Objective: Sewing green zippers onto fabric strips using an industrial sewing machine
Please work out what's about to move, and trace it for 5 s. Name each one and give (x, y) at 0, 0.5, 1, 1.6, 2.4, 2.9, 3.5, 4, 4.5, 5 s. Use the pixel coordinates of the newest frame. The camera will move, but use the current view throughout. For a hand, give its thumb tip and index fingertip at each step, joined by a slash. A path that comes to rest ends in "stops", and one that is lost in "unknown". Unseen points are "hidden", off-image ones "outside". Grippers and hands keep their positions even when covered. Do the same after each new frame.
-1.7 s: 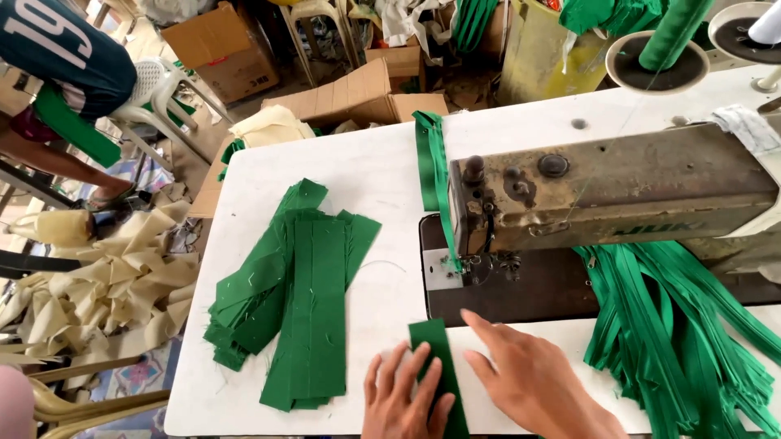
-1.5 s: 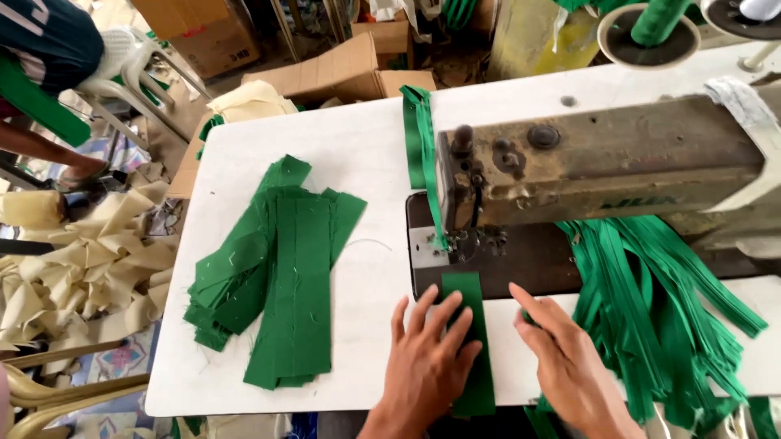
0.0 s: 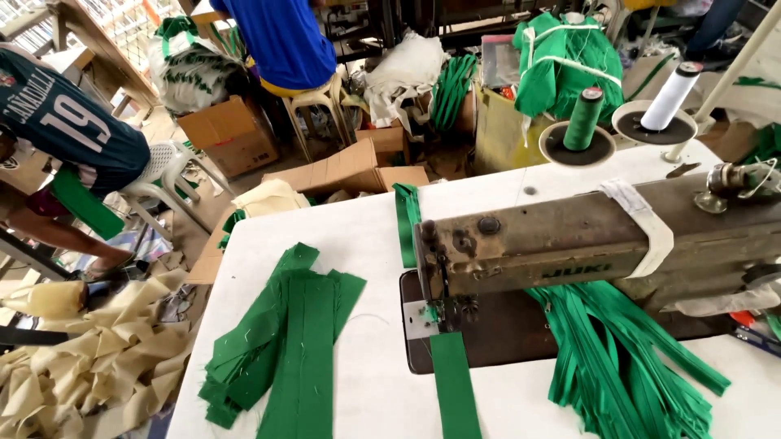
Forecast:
green fabric strip: (455, 393) (455, 393) (455, 393) (455, 393) (444, 417) (451, 413) stops

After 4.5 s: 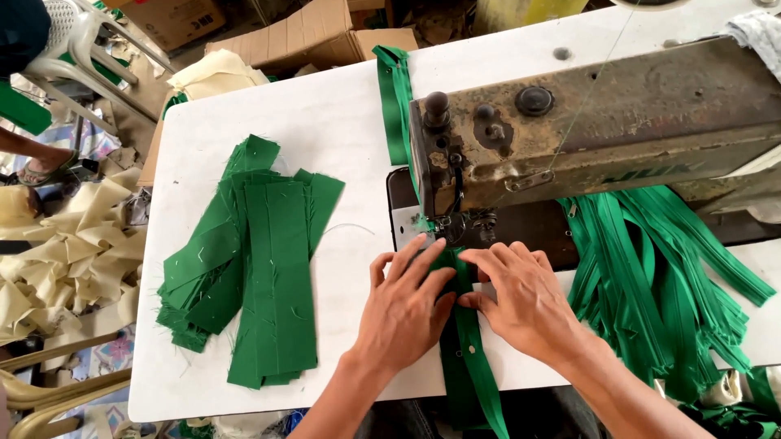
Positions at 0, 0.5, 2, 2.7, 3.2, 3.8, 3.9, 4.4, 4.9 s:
left hand: (451, 291)/(449, 276) (448, 290)/(450, 282) (467, 313)/(462, 289) stops
right hand: (466, 296)/(464, 261) (464, 296)/(463, 273) (463, 242)/(467, 261) (476, 267)/(468, 262) (476, 276)/(457, 262) (475, 268)/(465, 258) (474, 269)/(463, 259) (486, 281)/(467, 263) (475, 260)/(477, 250)

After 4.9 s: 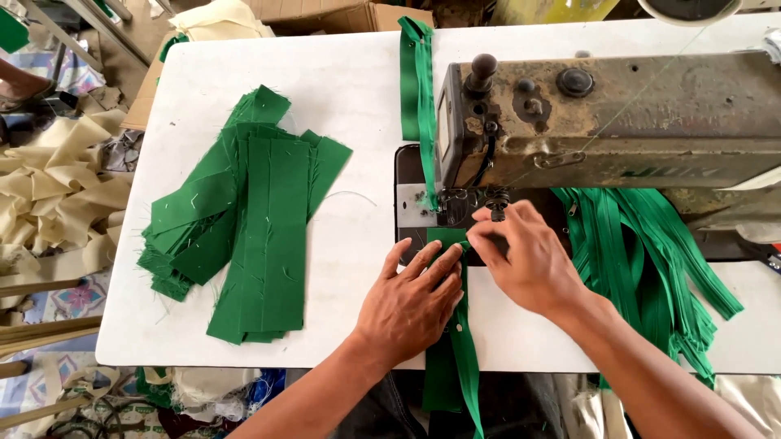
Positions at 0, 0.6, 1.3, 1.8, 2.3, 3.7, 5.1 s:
right hand: (473, 241)/(475, 234) (466, 236)/(465, 238) (467, 250)/(462, 250) (471, 267)/(462, 262) (480, 279)/(466, 262) (476, 292)/(479, 257) (466, 295)/(467, 256)

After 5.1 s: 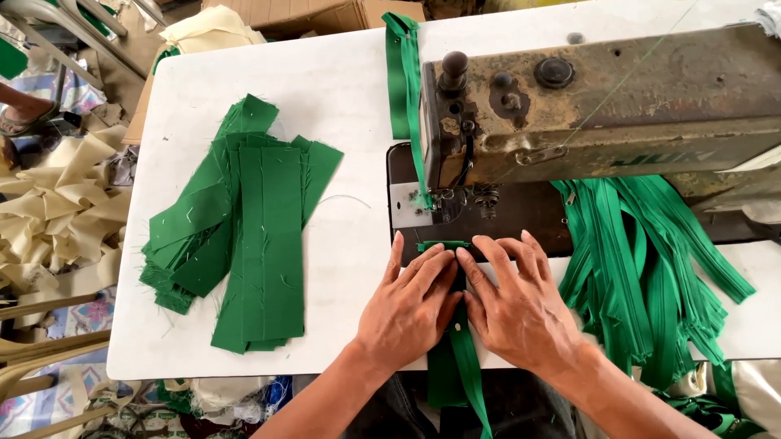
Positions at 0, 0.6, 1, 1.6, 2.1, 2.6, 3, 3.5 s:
green fabric strip: (445, 329) (446, 329) (429, 309) (428, 301) (428, 299) (428, 300) (431, 300) (438, 275)
green zipper: (461, 332) (462, 332) (447, 312) (446, 302) (446, 299) (446, 298) (447, 300) (446, 275)
left hand: (461, 294)/(457, 263) (463, 295)/(458, 265) (443, 258)/(437, 232) (440, 250)/(436, 224) (439, 247)/(436, 221) stops
right hand: (464, 293)/(462, 253) (464, 296)/(462, 252) (446, 258)/(443, 218) (445, 250)/(441, 212) (445, 250)/(441, 212) (445, 249)/(443, 212) (445, 250)/(443, 209) (450, 263)/(452, 214)

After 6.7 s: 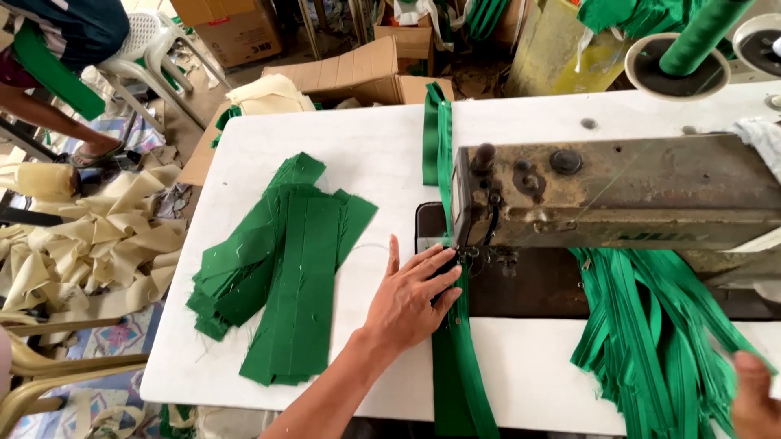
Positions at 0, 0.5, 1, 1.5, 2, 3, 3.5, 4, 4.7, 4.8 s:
green fabric strip: (445, 341) (445, 338) (453, 343) (454, 323) (458, 323) (458, 346) (454, 348) (449, 343) (444, 338) (444, 329)
green zipper: (461, 341) (464, 339) (518, 325) (510, 308) (498, 316) (489, 334) (470, 346) (468, 344) (463, 338) (463, 328)
left hand: (459, 289)/(462, 273) (440, 288)/(457, 271) (451, 315)/(439, 297) (439, 292)/(444, 273) (441, 321)/(429, 327) (461, 316)/(456, 314) (453, 335)/(445, 334) (458, 356)/(463, 293) (455, 363)/(460, 296) (456, 355)/(459, 288)

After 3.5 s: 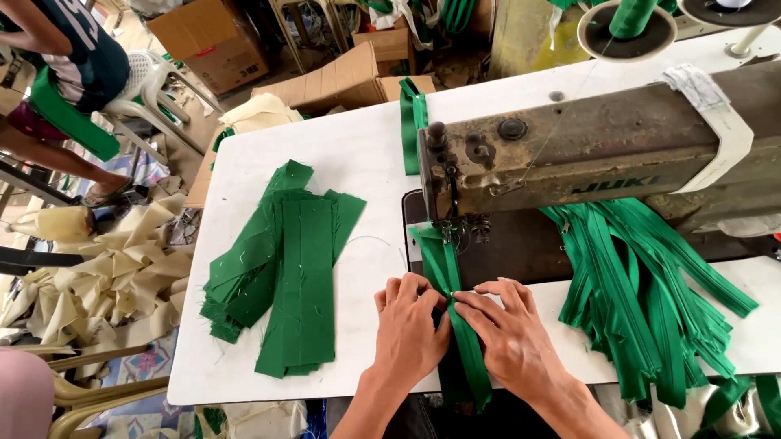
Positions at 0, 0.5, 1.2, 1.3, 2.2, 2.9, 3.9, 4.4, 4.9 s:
green fabric strip: (447, 323) (441, 319) (438, 316) (437, 307) (435, 291) hidden (440, 271) hidden hidden
green zipper: (461, 320) (458, 318) (455, 313) (455, 304) (453, 290) hidden (464, 283) hidden hidden
left hand: (446, 312)/(438, 312) (452, 330)/(448, 271) (450, 337)/(447, 274) (450, 330)/(446, 268) (441, 275)/(437, 265) unknown
right hand: (479, 318)/(457, 305) (475, 324)/(459, 309) (470, 334)/(457, 317) (469, 327)/(457, 309) (486, 302)/(466, 293) outside (470, 287)/(456, 267) unknown

